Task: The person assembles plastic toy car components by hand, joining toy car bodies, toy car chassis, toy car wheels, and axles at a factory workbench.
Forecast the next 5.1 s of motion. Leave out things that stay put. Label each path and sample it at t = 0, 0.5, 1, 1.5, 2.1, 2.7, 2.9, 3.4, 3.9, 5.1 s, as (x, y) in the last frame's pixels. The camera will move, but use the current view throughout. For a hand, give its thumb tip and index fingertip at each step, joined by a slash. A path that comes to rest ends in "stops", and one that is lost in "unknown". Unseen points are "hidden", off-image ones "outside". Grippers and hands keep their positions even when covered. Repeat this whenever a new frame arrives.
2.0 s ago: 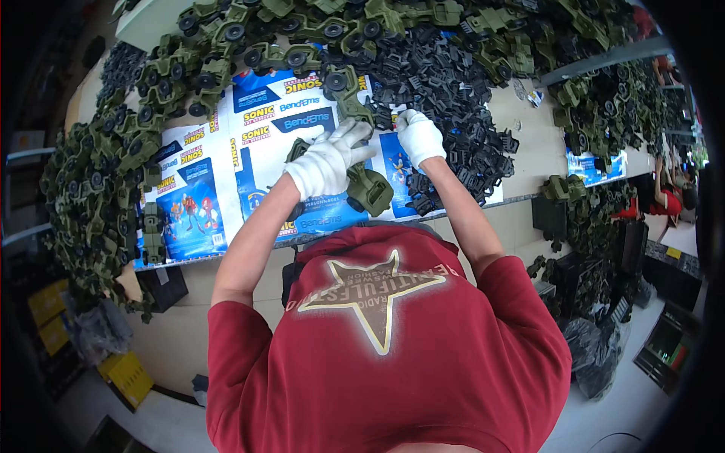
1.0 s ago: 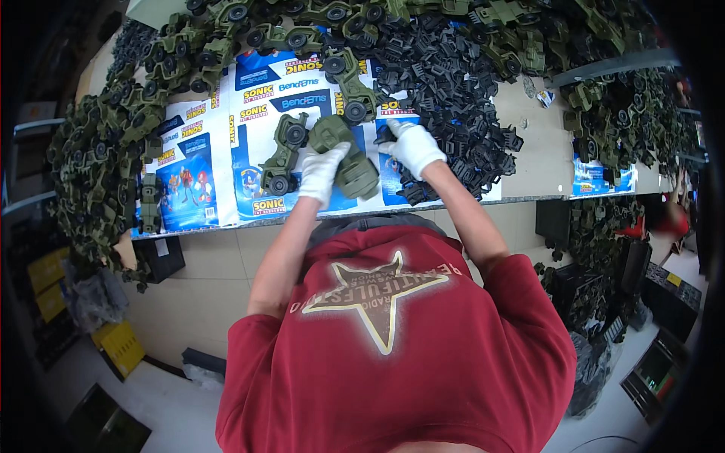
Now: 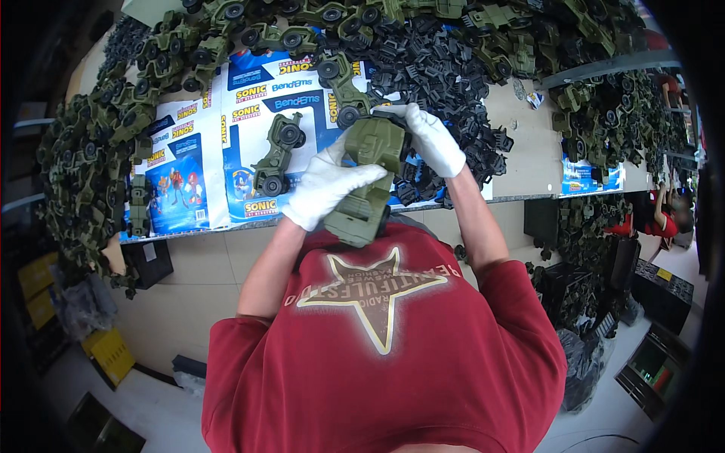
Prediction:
green toy jeep: (278, 153) (278, 153) (278, 153) (280, 155) (275, 145) (286, 163) (282, 157) (288, 142) (321, 163) (342, 197)
black plastic toy grille: (387, 116) (365, 128) (359, 104) hidden hidden hidden hidden hidden hidden hidden
black plastic toy grille: hidden hidden hidden hidden hidden hidden hidden (382, 84) (378, 103) (374, 135)
left hand: (380, 172)/(369, 137) (372, 177)/(358, 118) (364, 137)/(338, 98) (288, 115)/(271, 105) (292, 166)/(268, 138) (290, 165)/(267, 132) (285, 151)/(305, 135) (297, 132)/(288, 125) (329, 170)/(307, 122) (362, 198)/(359, 155)
right hand: (404, 111)/(379, 112) (365, 152)/(371, 120) (380, 186)/(370, 156) (658, 148)/(644, 134) (398, 103)/(400, 96) (389, 111)/(389, 94) (384, 109)/(379, 91) (385, 115)/(380, 96) (381, 110)/(377, 95) (395, 145)/(374, 134)

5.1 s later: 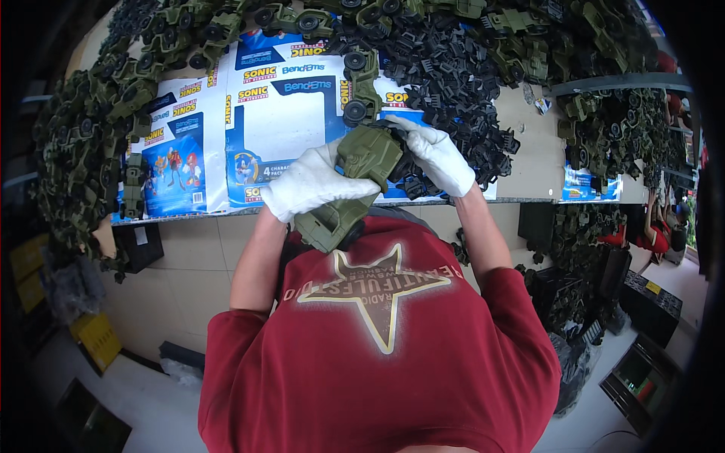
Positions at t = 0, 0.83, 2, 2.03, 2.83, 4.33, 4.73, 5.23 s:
green toy jeep: (351, 187) (373, 185) (641, 149) (641, 149) hidden hidden hidden hidden
green toy jeep: (359, 85) (359, 85) (346, 84) (346, 86) (354, 157) (355, 172) (367, 173) (371, 174)
black plastic toy grille: hidden hidden hidden hidden (402, 90) (401, 113) (405, 120) (410, 121)
left hand: (375, 188)/(372, 145) (395, 176)/(364, 115) (356, 82)/(319, 72) (359, 83)/(330, 75) (332, 155)/(340, 134) (376, 165)/(379, 136) (385, 167)/(388, 141) (390, 167)/(394, 143)
right hand: (411, 137)/(387, 124) (410, 121)/(387, 117) (628, 168)/(619, 151) (636, 166)/(628, 152) (402, 105)/(410, 86) (406, 129)/(393, 107) (421, 130)/(398, 115) (428, 131)/(404, 114)

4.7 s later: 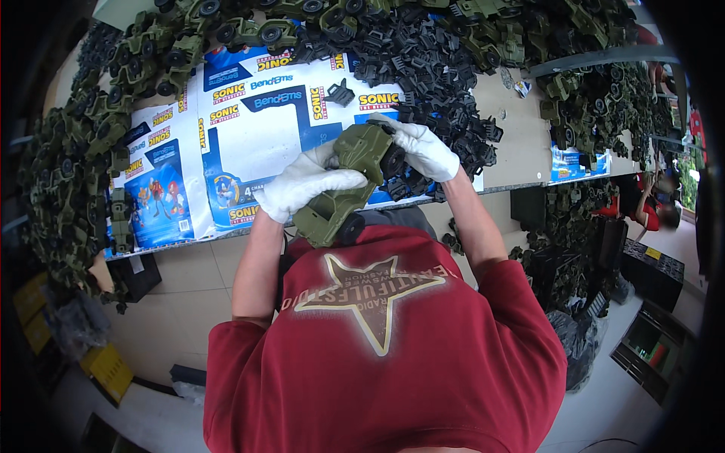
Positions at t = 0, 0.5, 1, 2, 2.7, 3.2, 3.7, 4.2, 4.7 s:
green toy jeep: (346, 185) (350, 186) (364, 192) (609, 126) hidden hidden hidden hidden hidden
green toy jeep: (255, 33) (255, 33) (255, 33) (255, 33) (231, 49) (284, 118) (294, 160) (298, 160) (421, 180)
black plastic toy grille: (340, 94) (340, 94) (340, 94) (340, 94) (340, 94) (340, 94) (348, 109) (369, 100) (467, 122)
left hand: (362, 178)/(364, 148) (368, 177)/(371, 150) (382, 178)/(356, 119) (407, 132)/(394, 123) (256, 37)/(250, 49) (278, 126)/(271, 122) (275, 150)/(249, 142) (299, 149)/(295, 134) (440, 180)/(424, 128)
right hand: (397, 134)/(372, 120) (404, 134)/(378, 118) (397, 124)/(370, 122) (615, 148)/(606, 136) (429, 155)/(444, 128) (348, 111)/(346, 89) (354, 97)/(363, 84) (358, 115)/(362, 89) (479, 135)/(447, 112)

